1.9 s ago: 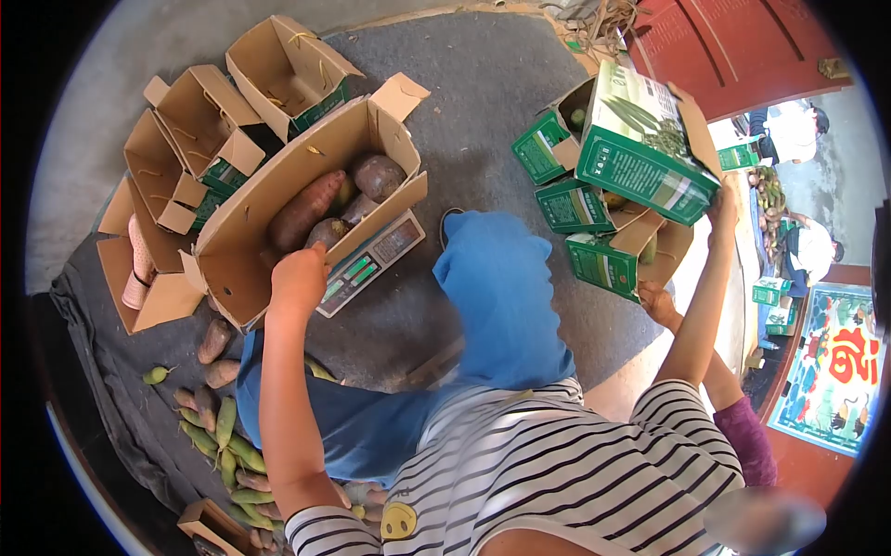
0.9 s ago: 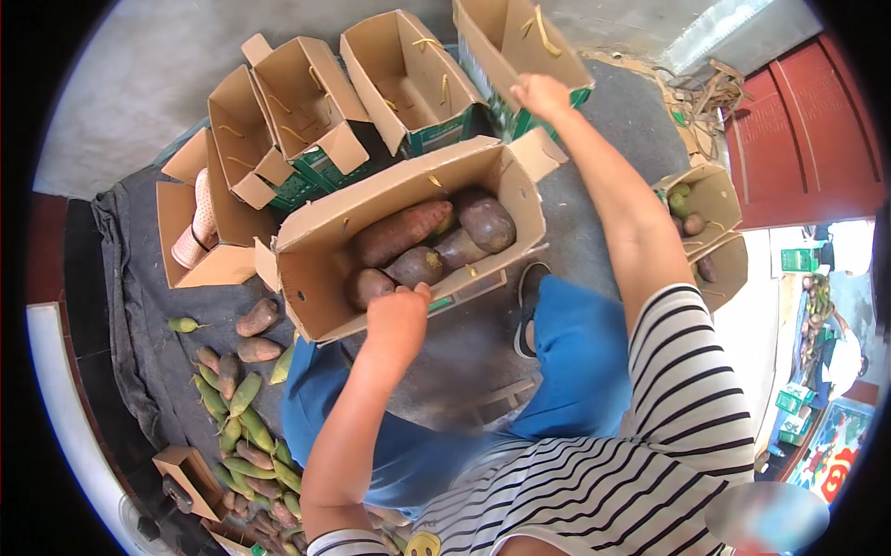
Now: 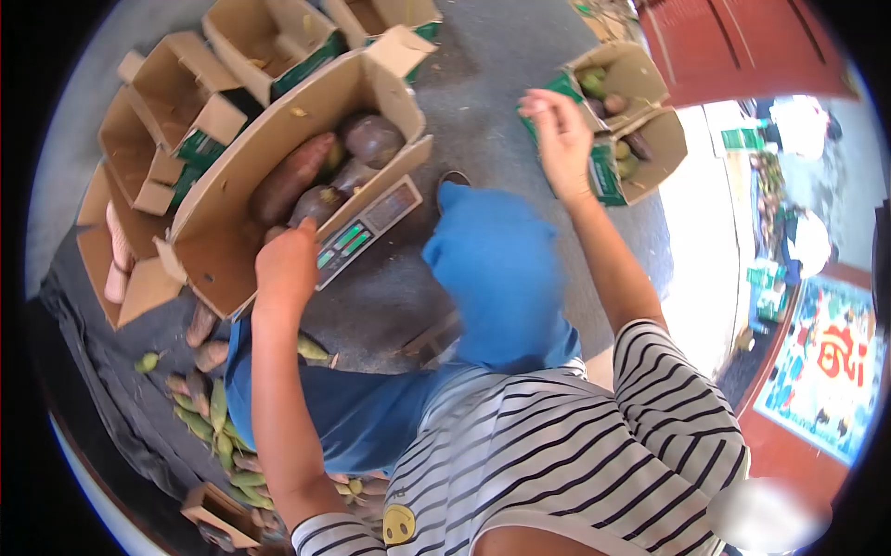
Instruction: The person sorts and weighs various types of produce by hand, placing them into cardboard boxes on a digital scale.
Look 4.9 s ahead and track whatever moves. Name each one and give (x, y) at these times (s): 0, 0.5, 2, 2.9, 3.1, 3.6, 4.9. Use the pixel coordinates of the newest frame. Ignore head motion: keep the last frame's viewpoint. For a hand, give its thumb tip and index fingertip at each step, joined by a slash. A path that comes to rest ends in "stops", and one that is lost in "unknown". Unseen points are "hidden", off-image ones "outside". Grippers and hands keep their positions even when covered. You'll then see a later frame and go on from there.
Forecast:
large cardboard box of sweet potatoes: (295, 181) (305, 163) (304, 178) (297, 178) (294, 177) (298, 178) (297, 168)
empty green and white carton: hidden hidden (701, 225) (699, 207) (695, 201) outside outside
green carton of mixed produce: (636, 157) (618, 161) (610, 303) (610, 303) (610, 303) (610, 303) hidden
green carton of mixed produce: (607, 86) (607, 86) (607, 131) (590, 194) (590, 194) (590, 194) (611, 191)
right hand: (549, 108)/(545, 100) (645, 182)/(644, 192) (630, 175)/(628, 181) (753, 242)/(742, 253) (758, 222)/(753, 219) outside (638, 220)/(641, 231)

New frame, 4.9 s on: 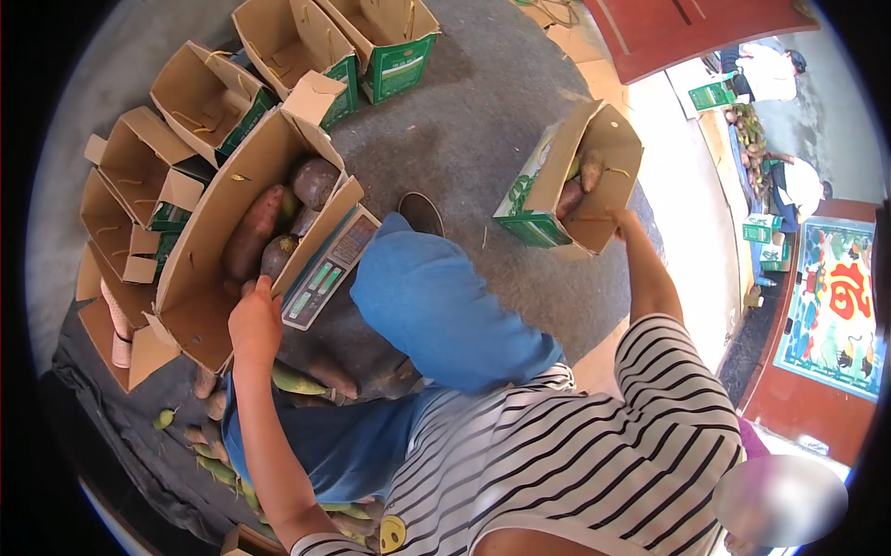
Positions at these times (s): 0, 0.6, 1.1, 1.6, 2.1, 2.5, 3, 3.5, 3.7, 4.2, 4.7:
large cardboard box of sweet potatoes: (253, 225) (253, 232) (245, 243) (448, 137) (584, 190) (541, 211) (541, 211) (541, 211) (541, 211) hidden hidden
empty carton with yellow handle: hidden hidden hidden (810, 281) (810, 281) (810, 281) (603, 197) (96, 432) (134, 352) (156, 400) (166, 390)
green carton of mixed produce: (574, 181) (606, 270) (629, 240) (629, 240) (629, 240) (629, 240) (629, 240) (629, 240) hidden hidden hidden
left hand: (275, 301)/(268, 290) (275, 300)/(268, 291) (276, 294)/(268, 288) (432, 184)/(430, 186) (428, 145)/(435, 129) (331, 252)/(329, 230) (300, 261)/(292, 243) (335, 296)/(334, 286) (345, 302)/(344, 294) (362, 297)/(358, 287) (349, 282)/(342, 258)
right hand: (609, 204)/(615, 214) (641, 289)/(644, 291) (232, 197)/(224, 181) (519, 136)/(520, 128) (620, 230)/(625, 227) (703, 210)/(729, 193) (693, 198)/(682, 189) (291, 180)/(276, 166) (250, 231)/(241, 222) (253, 274)/(224, 258) (260, 270)/(236, 258)

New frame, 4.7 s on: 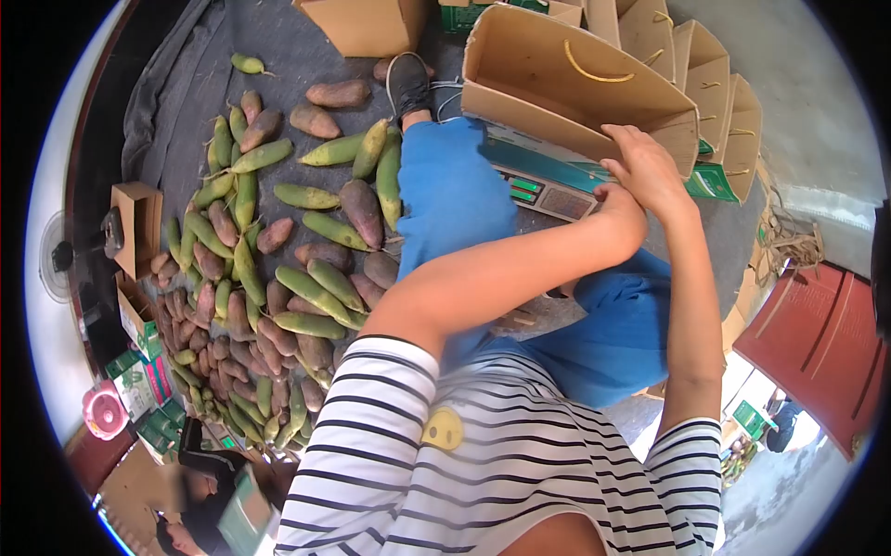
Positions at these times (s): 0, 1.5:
empty carton with yellow handle: (578, 90) (629, 126)
left hand: (610, 238)/(618, 222) (360, 281)/(336, 266)

